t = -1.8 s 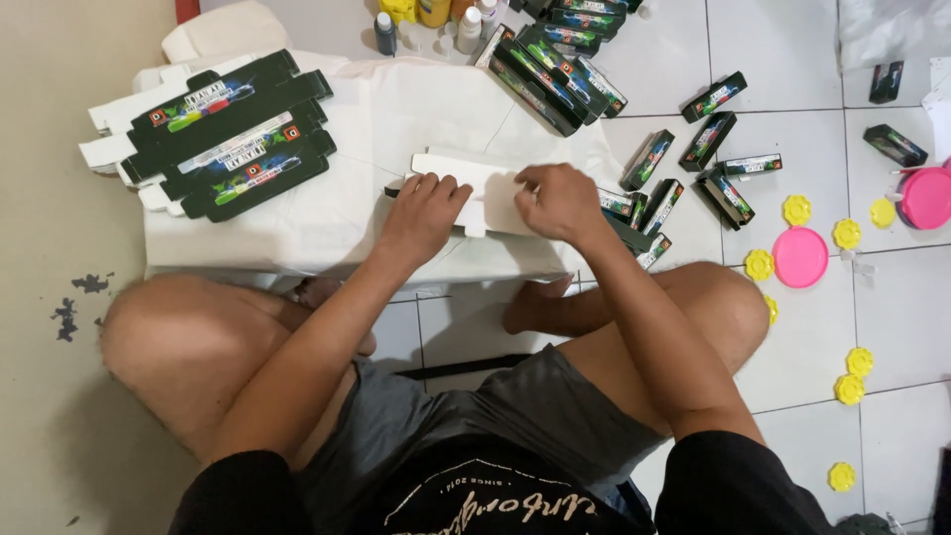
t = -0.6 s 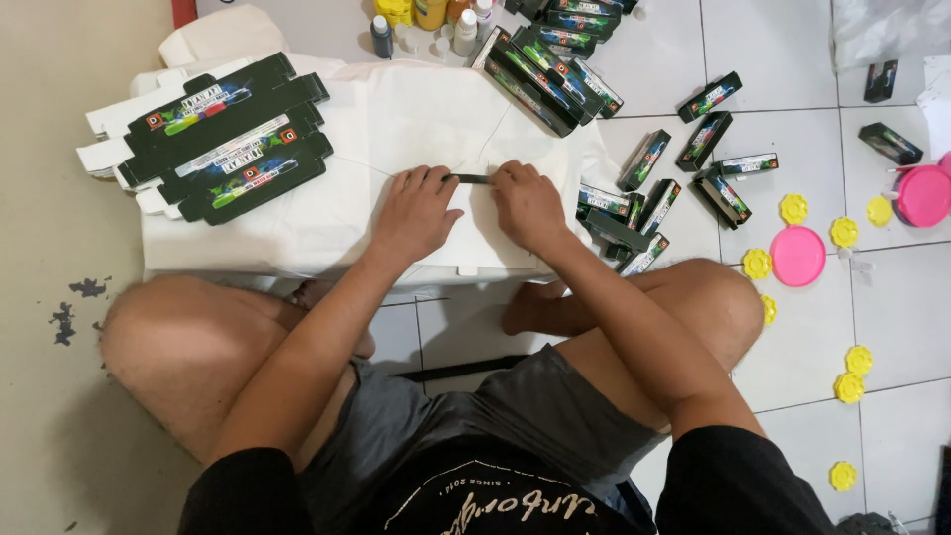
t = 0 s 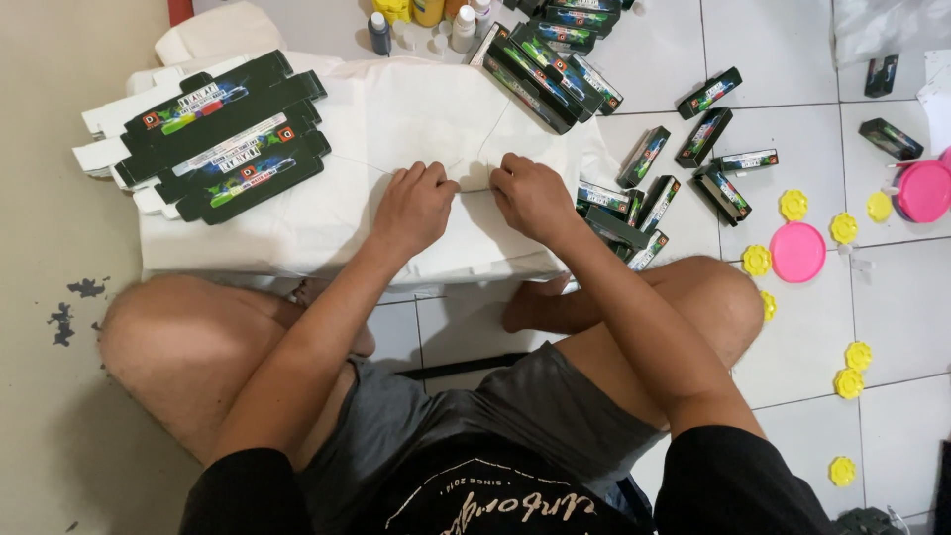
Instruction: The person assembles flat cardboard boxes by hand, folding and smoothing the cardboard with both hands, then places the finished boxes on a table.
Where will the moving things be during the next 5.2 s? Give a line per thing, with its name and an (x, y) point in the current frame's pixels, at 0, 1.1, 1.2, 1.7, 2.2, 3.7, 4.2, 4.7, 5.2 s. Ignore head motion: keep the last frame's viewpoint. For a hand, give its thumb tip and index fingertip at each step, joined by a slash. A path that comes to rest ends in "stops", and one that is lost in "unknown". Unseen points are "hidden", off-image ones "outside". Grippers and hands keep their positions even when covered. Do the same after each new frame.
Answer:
dark green printed cardboard box with white interior: (473, 205) (469, 226) (472, 226) (470, 223) (467, 218) (469, 208) stops
left hand: (447, 193)/(449, 194) (468, 251)/(431, 196) (461, 246)/(431, 196) (443, 209)/(445, 199) (438, 193)/(437, 198) (448, 202)/(453, 179) (449, 199)/(454, 188) (476, 249)/(459, 195) (483, 262)/(454, 197)
right hand: (500, 188)/(497, 186) (489, 239)/(507, 193) (499, 231)/(509, 193) (488, 210)/(490, 201) (497, 201)/(495, 194) (494, 202)/(494, 191) (495, 196)/(496, 182) (486, 220)/(476, 189) (484, 238)/(499, 188)

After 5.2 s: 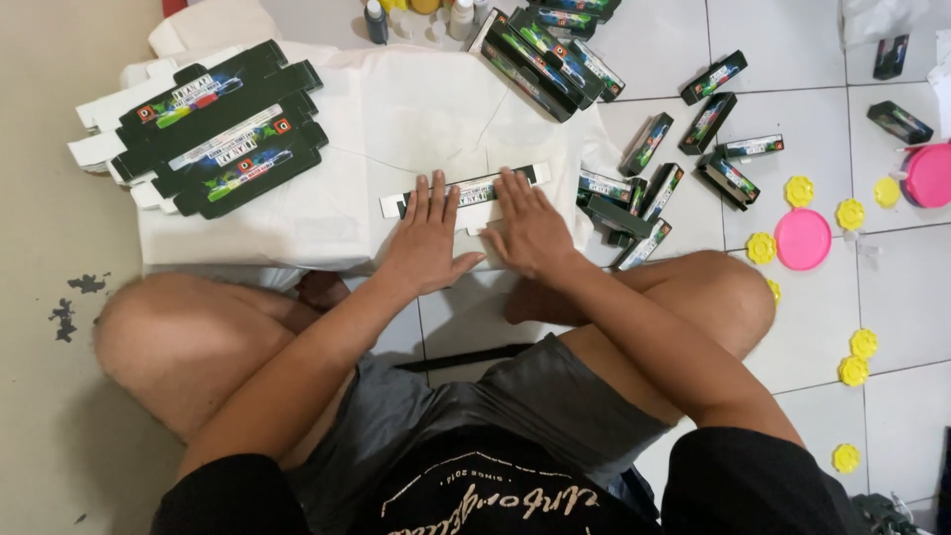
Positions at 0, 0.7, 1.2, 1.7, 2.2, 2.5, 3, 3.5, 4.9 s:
dark green printed cardboard box with white interior: (470, 199) (470, 181) (463, 174) (465, 177) (457, 168) (467, 172) (467, 145) (470, 132) (456, 126)
left hand: (482, 255)/(453, 189) (431, 168)/(435, 136) (446, 195)/(415, 147) (447, 189)/(413, 146) (456, 190)/(411, 130) (473, 209)/(482, 175) (447, 206)/(462, 201) (460, 203)/(458, 180) (447, 225)/(456, 186)
right hand: (483, 230)/(499, 179) (513, 186)/(510, 174) (502, 200)/(506, 151) (516, 176)/(508, 142) (507, 188)/(477, 171) (514, 207)/(477, 188) (492, 212)/(483, 196) (495, 194)/(489, 191) (485, 176)/(486, 163)

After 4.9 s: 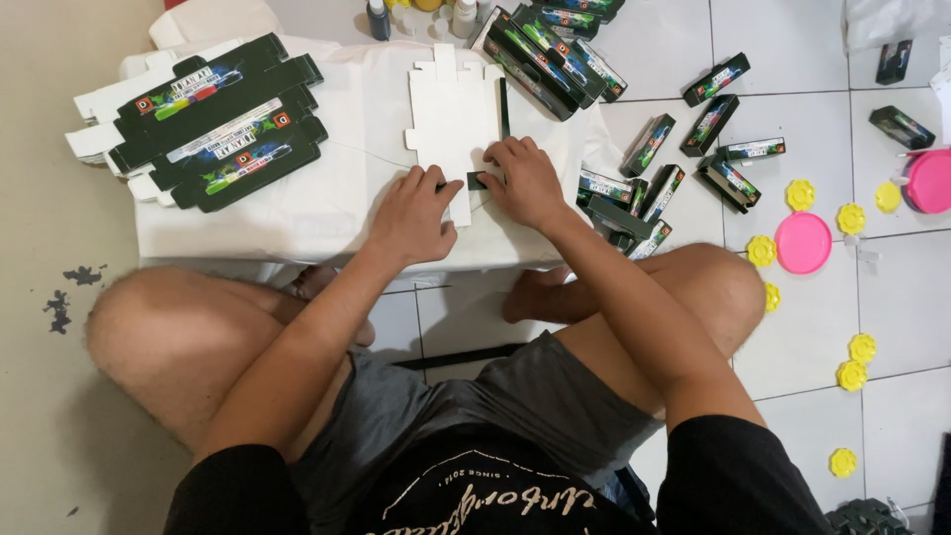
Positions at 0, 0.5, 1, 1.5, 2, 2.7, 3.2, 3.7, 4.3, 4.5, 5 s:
dark green printed cardboard box with white interior: (456, 125) (461, 123) (456, 118) (459, 120) (462, 117) (462, 120) (464, 119) (466, 120) (467, 119) (468, 119) (462, 249)
left hand: (447, 224)/(456, 185) (456, 192)/(451, 187) (456, 179)/(459, 164) (454, 176)/(461, 170) (463, 218)/(455, 178) (477, 223)/(470, 182) (480, 227)/(478, 181) (480, 226)/(475, 182) (479, 231)/(466, 180) (478, 232)/(468, 181) (444, 219)/(454, 179)
right hand: (485, 175)/(487, 162) (483, 197)/(472, 177) (469, 228)/(470, 176) (470, 229)/(467, 177) (464, 236)/(464, 180) (496, 203)/(490, 181) (493, 185)/(501, 168) (510, 188)/(520, 162) (496, 184)/(517, 160) (498, 186)/(516, 162) (491, 199)/(486, 182)

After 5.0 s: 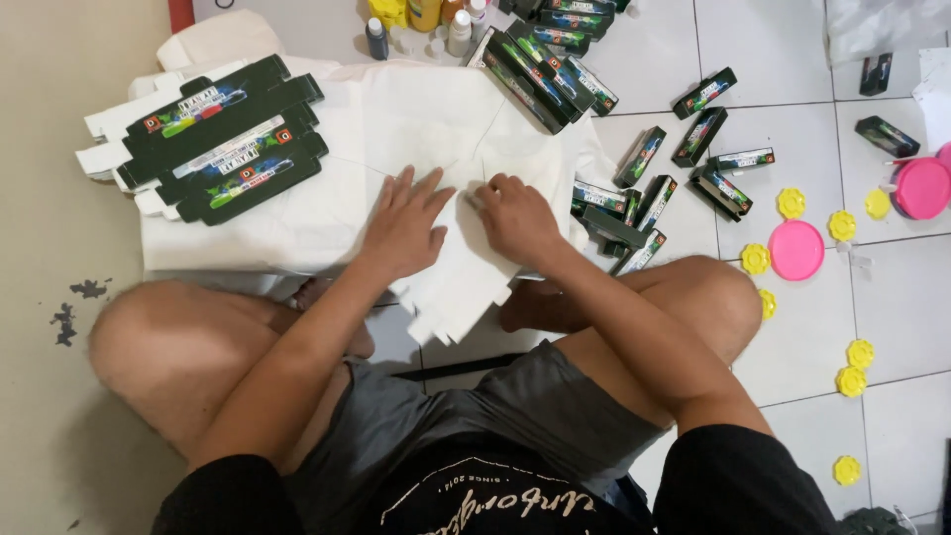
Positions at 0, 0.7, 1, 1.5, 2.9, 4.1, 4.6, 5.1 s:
dark green printed cardboard box with white interior: (458, 260) (462, 170) (460, 166) (457, 156) (454, 153) (455, 153) (463, 140) (458, 142)
left hand: (441, 231)/(450, 192) (448, 229)/(450, 187) (446, 218)/(436, 212) (444, 201)/(454, 195) (479, 248)/(459, 202) (475, 253)/(469, 202) (431, 214)/(437, 174) (428, 182)/(420, 184)
right hand: (486, 210)/(481, 195) (459, 254)/(465, 185) (471, 235)/(470, 215) (473, 205)/(471, 189) (486, 223)/(487, 214) (504, 211)/(508, 189) (477, 221)/(480, 171) (454, 233)/(464, 183)

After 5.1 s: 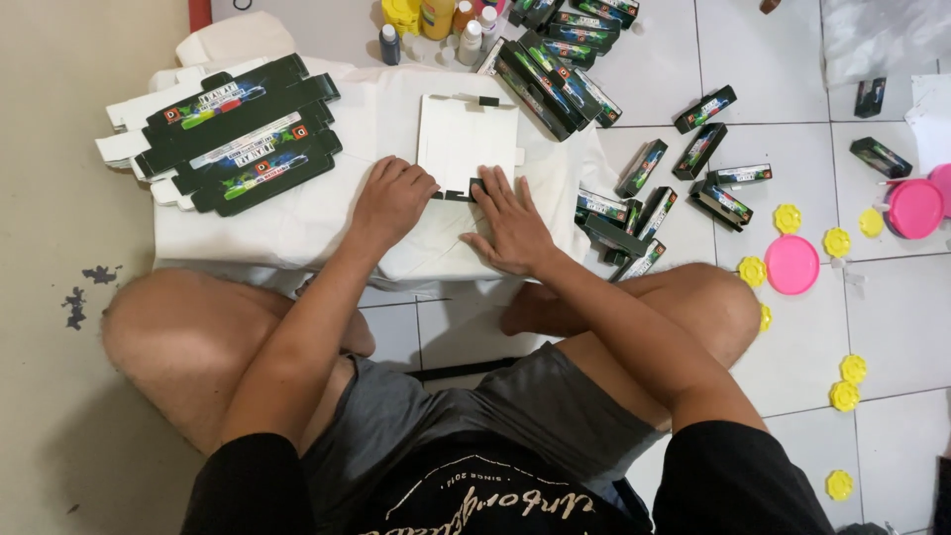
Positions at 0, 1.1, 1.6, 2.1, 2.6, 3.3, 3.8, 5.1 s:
dark green printed cardboard box with white interior: (468, 147) (466, 149) (468, 149) (473, 160) (470, 176) (466, 186) (465, 139) (476, 144)
left hand: (439, 185)/(430, 187) (457, 233)/(445, 200) (452, 226)/(444, 194) (437, 203)/(448, 211) (437, 182)/(418, 139) (422, 181)/(416, 165) (439, 173)/(414, 123) (434, 185)/(431, 175)
right hand: (463, 236)/(473, 188) (461, 246)/(456, 196) (496, 249)/(493, 194) (509, 206)/(500, 178) (523, 190)/(520, 148) (522, 177)/(547, 132) (487, 193)/(502, 152) (495, 184)/(493, 187)

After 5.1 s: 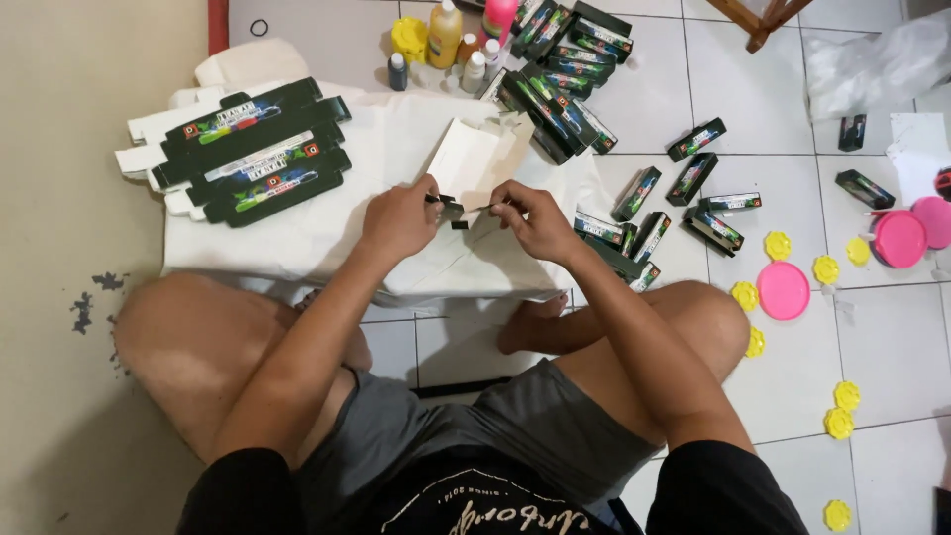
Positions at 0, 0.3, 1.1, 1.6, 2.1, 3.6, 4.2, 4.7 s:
left hand: (436, 206)/(433, 196) (448, 206)/(443, 199) (452, 213)/(461, 213) (456, 218)/(461, 219) (464, 211)/(466, 203) (458, 227)/(460, 198) (461, 223)/(468, 168) (465, 215)/(459, 162)
right hand: (495, 205)/(492, 208) (503, 190)/(500, 194) (481, 226)/(483, 226) (481, 221)/(482, 223) (484, 204)/(480, 211) (482, 232)/(476, 222) (473, 224)/(476, 218) (473, 214)/(477, 225)

